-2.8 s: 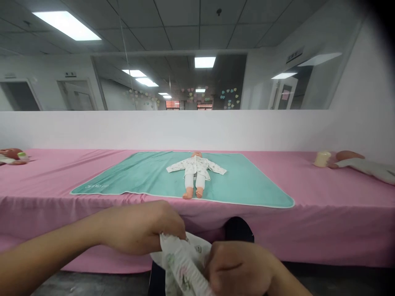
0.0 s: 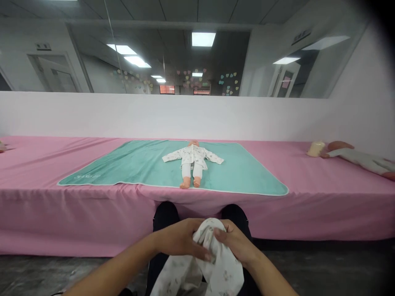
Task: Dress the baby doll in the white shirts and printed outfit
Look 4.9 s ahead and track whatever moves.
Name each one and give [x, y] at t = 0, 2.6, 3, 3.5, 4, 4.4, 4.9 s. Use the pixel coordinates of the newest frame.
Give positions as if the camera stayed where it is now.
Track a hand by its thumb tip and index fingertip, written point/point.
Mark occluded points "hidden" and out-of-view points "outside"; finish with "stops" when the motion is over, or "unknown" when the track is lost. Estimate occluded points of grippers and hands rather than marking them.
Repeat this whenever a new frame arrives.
white printed baby pants: [201, 263] [190, 178] [201, 178] [197, 183] [200, 177] [200, 174] [198, 175]
baby doll in white printed shirt: [193, 160] [193, 160] [193, 160] [193, 160] [197, 157] [200, 153] [201, 150]
left hand: [215, 252]/[216, 234] [183, 187]/[181, 173] [199, 180]/[198, 169] [188, 181]/[196, 176] [199, 170]/[197, 167] [199, 164]/[198, 159] [199, 156]/[197, 157]
right hand: [215, 231]/[207, 238] [196, 175]/[196, 181] [199, 172]/[199, 177] [201, 181]/[199, 180] [202, 177]/[201, 177] [206, 169]/[205, 170] [206, 163]/[206, 167]

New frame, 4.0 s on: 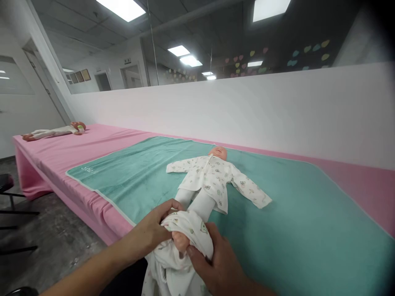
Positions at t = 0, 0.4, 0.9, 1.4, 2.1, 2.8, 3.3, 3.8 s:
white printed baby pants: [179, 253] [185, 241] [184, 236] [182, 248] [170, 231] [198, 227] [220, 223] [207, 215]
baby doll in white printed shirt: [207, 183] [211, 179] [210, 176] [194, 179] stops
left hand: [181, 234]/[184, 219] [185, 217]/[192, 198] [200, 190]/[199, 188] [163, 230]/[164, 231] [166, 199]/[168, 198] [190, 200]/[184, 207] [205, 212]/[201, 214] [191, 209]/[195, 218]
right hand: [187, 249]/[194, 238] [210, 225]/[210, 224] [214, 209]/[216, 214] [218, 217]/[225, 222] [222, 210]/[234, 219] [232, 194]/[234, 203] [238, 186]/[239, 198] [203, 210]/[205, 207]

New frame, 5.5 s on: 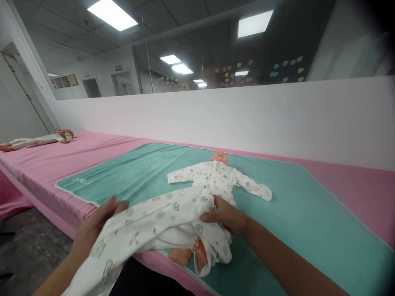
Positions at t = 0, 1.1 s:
white printed baby pants: [164, 229] [181, 246]
left hand: [119, 208]/[113, 229] [181, 205]/[175, 216]
right hand: [204, 221]/[192, 199] [194, 227]/[185, 213]

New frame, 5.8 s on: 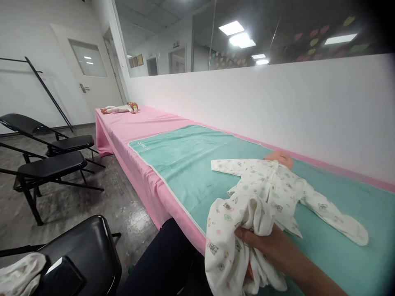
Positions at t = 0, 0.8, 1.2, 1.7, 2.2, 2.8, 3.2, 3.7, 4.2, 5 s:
white printed baby pants: [238, 243] [239, 245] [246, 251] [249, 236] [255, 250] [257, 248] [253, 238] [257, 242] [254, 238] [241, 233]
right hand: [235, 222]/[235, 222] [240, 217]/[238, 207] [247, 233]/[241, 216] [249, 236]/[236, 211] [260, 216]/[244, 214] [270, 205]/[249, 196] [262, 201]/[246, 197] [272, 207]/[250, 199] [271, 216]/[263, 219] [270, 209]/[258, 206]

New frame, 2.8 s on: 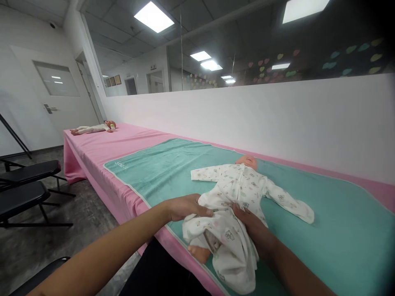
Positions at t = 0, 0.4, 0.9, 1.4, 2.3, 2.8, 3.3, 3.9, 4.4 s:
white printed baby pants: [225, 243] [222, 234] [223, 237] [219, 234] [209, 231] [193, 246] [200, 243] [223, 258] [207, 271]
left hand: [215, 212]/[223, 210] [215, 191]/[229, 195] [211, 199]/[221, 199] [202, 185]/[203, 199] [173, 223]/[173, 228] unknown
right hand: [232, 202]/[219, 198] [226, 200]/[217, 200] [232, 203]/[218, 200] [230, 210]/[227, 215] [233, 205]/[225, 205] [227, 211]/[219, 204] [231, 212]/[222, 200] [240, 219]/[233, 218] [211, 260]/[221, 257]

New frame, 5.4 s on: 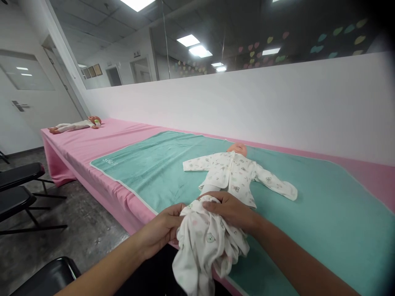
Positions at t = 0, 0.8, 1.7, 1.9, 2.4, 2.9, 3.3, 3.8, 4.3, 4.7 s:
white printed baby pants: [207, 243] [205, 233] [201, 229] [197, 233] [202, 233] [204, 236] [202, 233] [204, 226] [202, 230] [197, 222]
left hand: [194, 220]/[191, 220] [202, 197]/[196, 202] [197, 188]/[191, 194] [193, 189]/[190, 196] [186, 212]/[185, 209] [203, 209]/[206, 194] [191, 201]/[191, 197] [197, 211]/[202, 205] [196, 195]/[202, 198] [192, 192]/[202, 189]

